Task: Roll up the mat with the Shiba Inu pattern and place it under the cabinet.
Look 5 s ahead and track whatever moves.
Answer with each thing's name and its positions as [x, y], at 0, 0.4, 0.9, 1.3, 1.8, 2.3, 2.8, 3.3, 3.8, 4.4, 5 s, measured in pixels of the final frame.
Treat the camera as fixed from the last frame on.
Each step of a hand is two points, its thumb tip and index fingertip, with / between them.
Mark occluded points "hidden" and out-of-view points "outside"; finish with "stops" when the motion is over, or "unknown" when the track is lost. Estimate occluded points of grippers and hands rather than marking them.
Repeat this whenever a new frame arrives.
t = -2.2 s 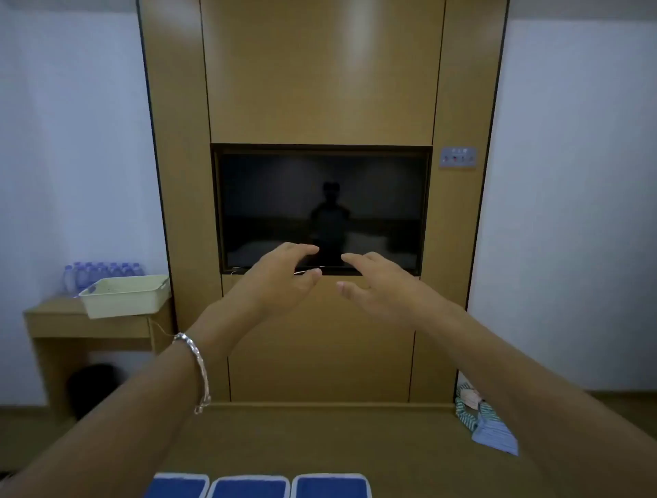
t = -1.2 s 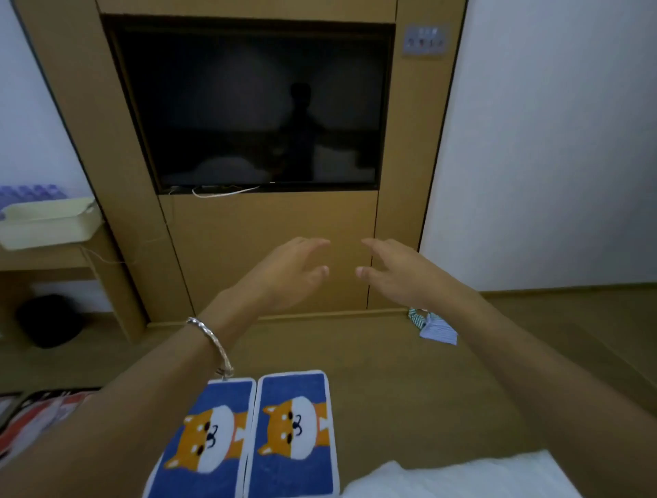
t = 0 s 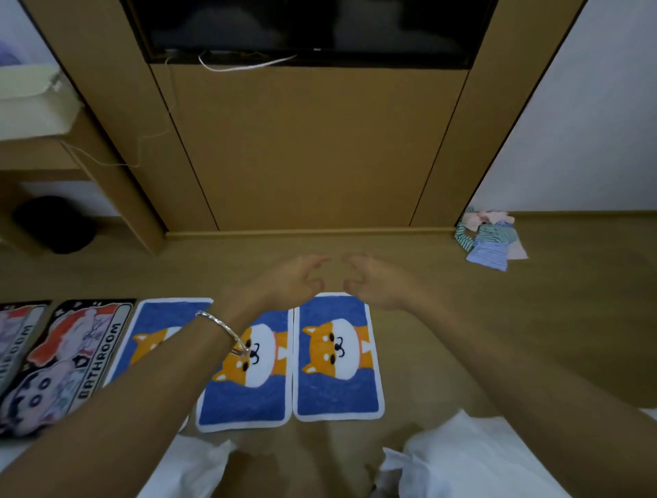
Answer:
left hand: [324, 279]/[331, 251] [338, 277]/[334, 261] [323, 333]/[325, 333] [311, 377]/[313, 374] [312, 401]/[311, 393] [326, 412]/[325, 401] [333, 394]/[334, 385] [332, 393]/[335, 383] [328, 389]/[330, 384] [332, 390]/[333, 383] [329, 395]/[332, 387]
right hand: [342, 279]/[341, 251] [350, 273]/[346, 257] [333, 338]/[334, 330] [323, 375]/[324, 364] [330, 410]/[329, 403] [332, 409]/[332, 405] [337, 387]/[340, 389] [335, 394]/[334, 386] stops

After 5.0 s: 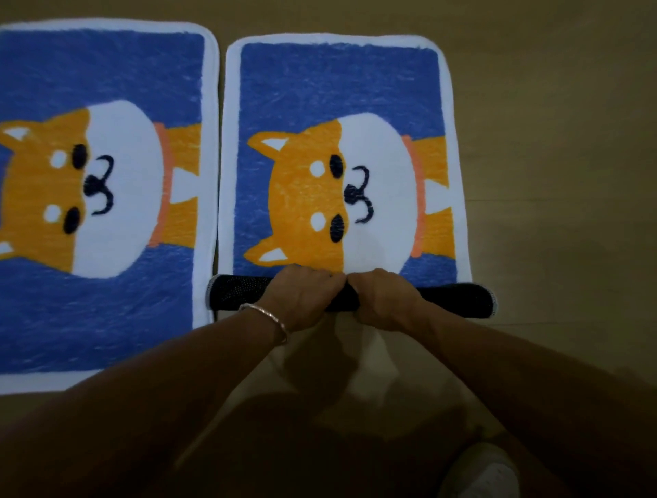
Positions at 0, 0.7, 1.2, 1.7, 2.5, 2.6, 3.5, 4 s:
blue Shiba Inu mat: [345, 191] [342, 192] [344, 200] [344, 202] [344, 213] [341, 218] [341, 225] [345, 234]
left hand: [321, 305]/[330, 284] [325, 292]/[337, 264] [325, 299]/[338, 272] [327, 301]/[336, 272] [322, 303]/[332, 269] [327, 310]/[334, 274] [334, 300]/[336, 253] [334, 294]/[331, 258]
right hand: [353, 301]/[347, 285] [357, 291]/[358, 273] [361, 306]/[356, 279] [370, 300]/[361, 268] [352, 306]/[345, 266] [351, 303]/[345, 262] [350, 301]/[351, 267] [351, 305]/[348, 261]

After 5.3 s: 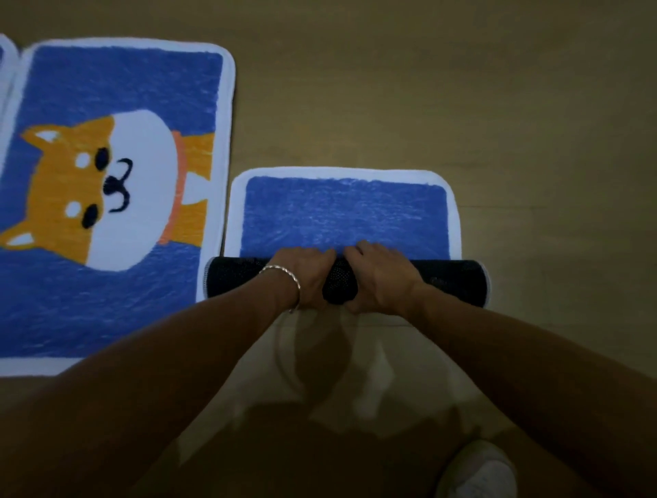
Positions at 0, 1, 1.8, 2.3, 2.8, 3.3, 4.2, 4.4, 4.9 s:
blue Shiba Inu mat: [345, 254] [341, 269] [340, 302] [342, 299] [342, 311] [319, 179] hidden hidden hidden
left hand: [332, 297]/[329, 256] [334, 305]/[330, 268] [333, 334]/[340, 272] [342, 327]/[337, 248] [327, 340]/[324, 278] [303, 198]/[304, 134] unknown
right hand: [345, 301]/[345, 258] [341, 316]/[343, 258] [344, 328]/[340, 287] [343, 320]/[350, 267] [341, 338]/[347, 283] [323, 202]/[336, 155] unknown

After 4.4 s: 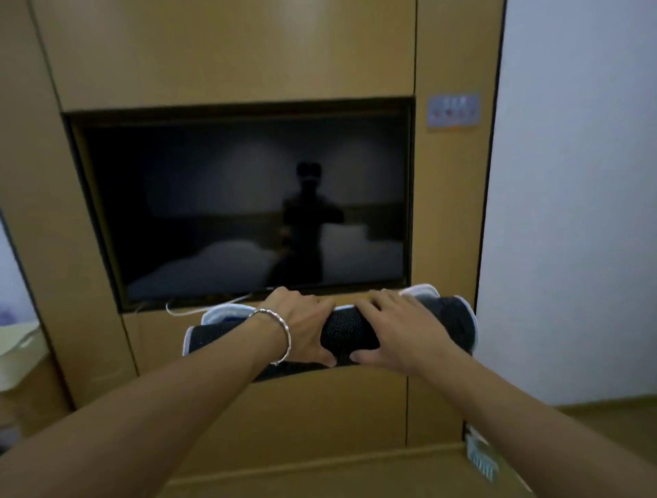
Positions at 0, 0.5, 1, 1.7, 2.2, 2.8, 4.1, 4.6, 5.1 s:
blue Shiba Inu mat: [337, 333] [367, 245] [340, 234] [346, 245] [438, 223] [427, 269] [437, 367] [432, 449] [428, 466]
left hand: [340, 354]/[325, 310] [384, 233]/[336, 242] [346, 241]/[335, 243] [331, 268]/[344, 220] [424, 242]/[429, 208] [424, 278]/[420, 254] [436, 372]/[429, 360] [431, 455]/[424, 440] [422, 474]/[417, 456]
right hand: [347, 348]/[349, 297] [365, 283]/[378, 221] [354, 264]/[358, 212] [369, 261]/[355, 222] [464, 235]/[449, 204] [450, 282]/[440, 256] [457, 373]/[446, 362] [454, 450]/[442, 438] [445, 469]/[435, 454]

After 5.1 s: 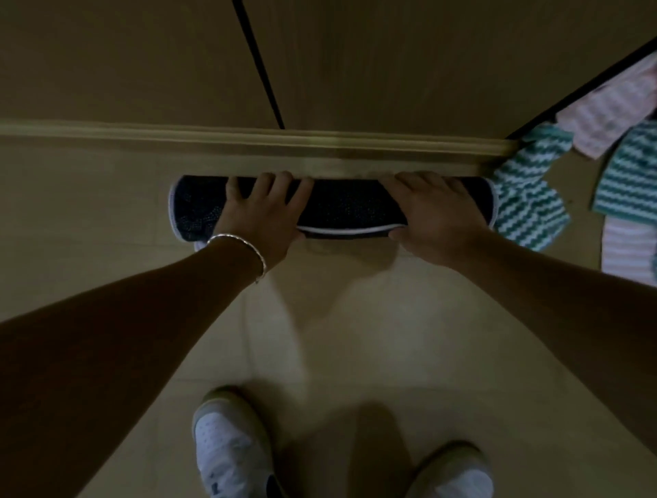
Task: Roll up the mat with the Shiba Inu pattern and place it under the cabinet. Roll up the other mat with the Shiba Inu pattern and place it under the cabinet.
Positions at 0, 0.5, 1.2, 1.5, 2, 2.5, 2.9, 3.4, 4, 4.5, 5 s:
blue Shiba Inu mat: [334, 206] [355, 187] [349, 191] stops
left hand: [304, 225]/[307, 167] [323, 202]/[335, 121] unknown
right hand: [388, 225]/[381, 167] [409, 215]/[421, 135] unknown

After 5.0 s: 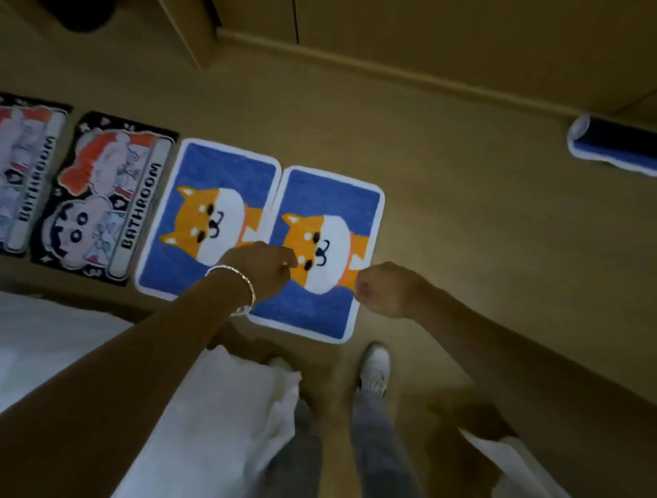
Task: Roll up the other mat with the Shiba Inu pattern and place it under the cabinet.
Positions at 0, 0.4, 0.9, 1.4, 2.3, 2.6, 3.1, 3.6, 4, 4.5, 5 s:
blue Shiba Inu mat: [318, 252] [318, 252] [318, 252] [316, 255] [321, 254] [323, 254] [332, 252] [345, 280] [342, 283] [335, 282] [332, 283]
left hand: [289, 261]/[298, 258] [282, 297]/[289, 287] [285, 314]/[289, 301] [285, 324]/[292, 308] [314, 294]/[321, 280] [307, 289]/[313, 280] [322, 281]/[333, 274] [330, 303]/[342, 295] [304, 307]/[324, 295] [316, 304]/[327, 299] [306, 316]/[318, 307]
right hand: [358, 288]/[363, 297] [320, 316]/[321, 308] [305, 327]/[311, 315] [303, 328]/[305, 326] [328, 295]/[323, 296] [323, 288]/[320, 288] [337, 285]/[334, 284] [345, 314]/[342, 308] [339, 311]/[337, 305] [333, 312]/[336, 303] [325, 323]/[327, 324]

